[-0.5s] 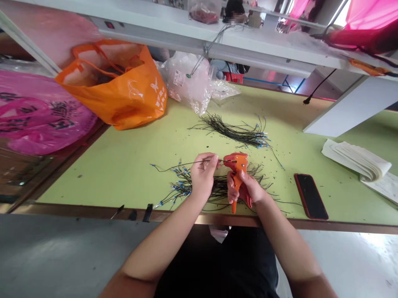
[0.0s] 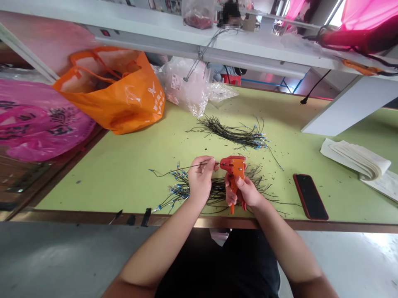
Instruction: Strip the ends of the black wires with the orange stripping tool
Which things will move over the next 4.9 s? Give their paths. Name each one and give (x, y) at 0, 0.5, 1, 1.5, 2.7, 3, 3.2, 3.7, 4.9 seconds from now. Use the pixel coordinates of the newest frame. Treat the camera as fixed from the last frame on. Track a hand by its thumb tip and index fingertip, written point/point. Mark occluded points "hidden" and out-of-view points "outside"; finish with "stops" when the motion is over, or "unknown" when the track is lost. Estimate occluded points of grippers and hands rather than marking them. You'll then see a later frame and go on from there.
orange wire stripping tool: (237, 172) (235, 171) (263, 160) (238, 168) (239, 167) (241, 168) (241, 167) (239, 168) (271, 168)
black wire with blue tip: (187, 167) (184, 165) (171, 164) (191, 198) (192, 204) (193, 204) (194, 203) (193, 202) (189, 180)
left hand: (214, 160)/(210, 159) (211, 157)/(206, 158) (195, 152)/(190, 154) (219, 169)/(221, 167) (225, 171)/(228, 169) (225, 171)/(228, 170) (225, 170)/(228, 170) (225, 170)/(226, 170) (212, 167)/(213, 172)
right hand: (237, 179)/(228, 186) (237, 177)/(228, 185) (274, 160)/(255, 166) (242, 172)/(229, 174) (242, 170)/(228, 179) (242, 170)/(225, 177) (241, 170)/(227, 180) (237, 177)/(232, 188) (258, 174)/(258, 178)

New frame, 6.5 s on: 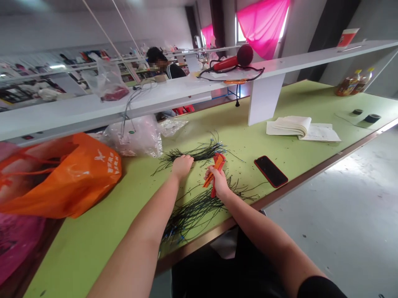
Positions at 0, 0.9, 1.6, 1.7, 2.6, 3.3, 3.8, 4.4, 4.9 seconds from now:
orange wire stripping tool: (218, 166) (214, 166) (212, 170) (213, 170) (197, 185) (221, 168) (228, 166) (220, 166) (220, 166)
black wire with blue tip: hidden (108, 159) (143, 208) (154, 206) (145, 209) (168, 201) hidden hidden hidden
black wire with blue tip: hidden hidden hidden hidden hidden hidden hidden (188, 154) (184, 124)
left hand: (193, 162)/(194, 163) (137, 156)/(134, 159) (152, 205)/(157, 200) (180, 193)/(181, 188) (173, 184)/(177, 187) (195, 181)/(199, 185) (216, 188)/(220, 197) (179, 146)/(183, 145) (177, 114)/(179, 120)
right hand: (209, 167)/(209, 169) (207, 167)/(204, 168) (203, 173)/(205, 174) (202, 174)/(204, 175) (195, 190)/(189, 201) (225, 171)/(220, 178) (230, 168)/(226, 175) (220, 170)/(214, 176) (218, 169)/(212, 172)

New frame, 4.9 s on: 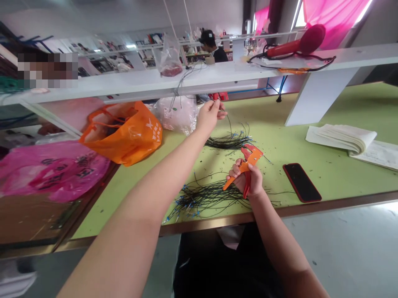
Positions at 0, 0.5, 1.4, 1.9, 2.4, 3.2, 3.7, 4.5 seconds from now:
orange wire stripping tool: (250, 161) (253, 160) (249, 163) (242, 167) (239, 167) (227, 171) (227, 172) (225, 174)
black wire with blue tip: (224, 111) (221, 117) (202, 163) (198, 169) (190, 169) (176, 170) (180, 177) (178, 170)
left hand: (220, 99)/(221, 106) (208, 121)/(212, 120) (194, 166)/(202, 162) (194, 173)/(200, 170) unknown
right hand: (248, 164)/(241, 165) (250, 162)/(244, 162) (240, 168)/(239, 161) (231, 174)/(230, 174) (230, 176)/(229, 178) (226, 178)/(217, 183) (224, 180)/(218, 187) (221, 181)/(218, 186)

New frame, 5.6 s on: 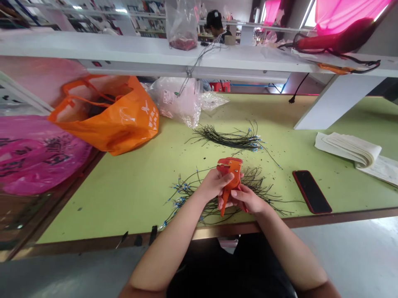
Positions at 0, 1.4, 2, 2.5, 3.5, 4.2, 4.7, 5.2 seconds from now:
orange wire stripping tool: (233, 175) (247, 169) (238, 176) (239, 174) (239, 175) (239, 172) (241, 174) (250, 168)
black wire with blue tip: (190, 175) (189, 166) (187, 164) (192, 171) (191, 173) (191, 168) (187, 170) (193, 168)
left hand: (232, 171)/(236, 174) (218, 156)/(222, 155) (212, 165)/(214, 161) (215, 167)/(213, 162) (217, 166)/(217, 164) (214, 164)/(218, 166) (203, 163)/(209, 166) (211, 164)/(213, 164)
right hand: (233, 192)/(223, 195) (244, 181)/(234, 186) (237, 192)/(226, 197) (235, 187)/(228, 196) (234, 188)/(230, 198) (239, 181)/(235, 196) (261, 187)/(238, 196) (251, 182)/(235, 182)

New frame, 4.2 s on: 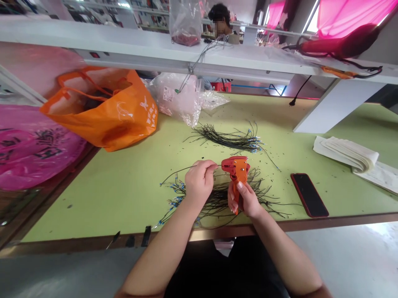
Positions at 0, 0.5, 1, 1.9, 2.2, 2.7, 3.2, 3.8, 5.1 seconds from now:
orange wire stripping tool: (238, 173) (240, 175) (250, 169) (243, 169) (243, 168) (243, 169) (247, 170) stops
black wire with blue tip: (189, 167) (185, 170) (191, 167) (196, 182) (196, 183) (197, 184) (198, 186) stops
left hand: (213, 164)/(216, 166) (201, 163)/(207, 166) (210, 163)/(211, 164) (227, 173)/(231, 172) (226, 173)/(230, 172) (228, 174)/(231, 173) (231, 177)/(233, 176) stops
right hand: (238, 182)/(233, 198) (260, 189)/(236, 198) (250, 184)/(233, 183) (237, 182)/(232, 179) (240, 182)/(231, 178) (241, 181)/(231, 177) (242, 180)/(234, 178) (244, 181)/(236, 179) (244, 181)/(234, 196)

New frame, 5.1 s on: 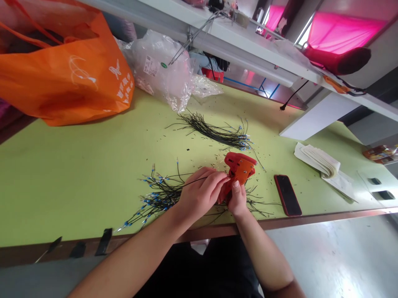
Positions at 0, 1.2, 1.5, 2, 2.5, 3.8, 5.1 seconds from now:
orange wire stripping tool: (239, 171) (307, 188) (305, 190) (282, 177) (278, 175) (243, 171) (238, 176)
black wire with blue tip: hidden hidden hidden hidden (207, 95) (168, 175) (186, 139)
left hand: (224, 178)/(227, 177) (243, 184)/(239, 177) (233, 169)/(232, 170) (217, 136)/(214, 135) (208, 91)/(207, 94) (177, 166)/(177, 159) (215, 153)/(208, 155)
right hand: (236, 181)/(222, 196) (293, 185)/(281, 177) (289, 185)/(279, 177) (268, 176)/(261, 171) (264, 175)/(257, 169) (233, 187)/(226, 184) (239, 194)/(220, 197)

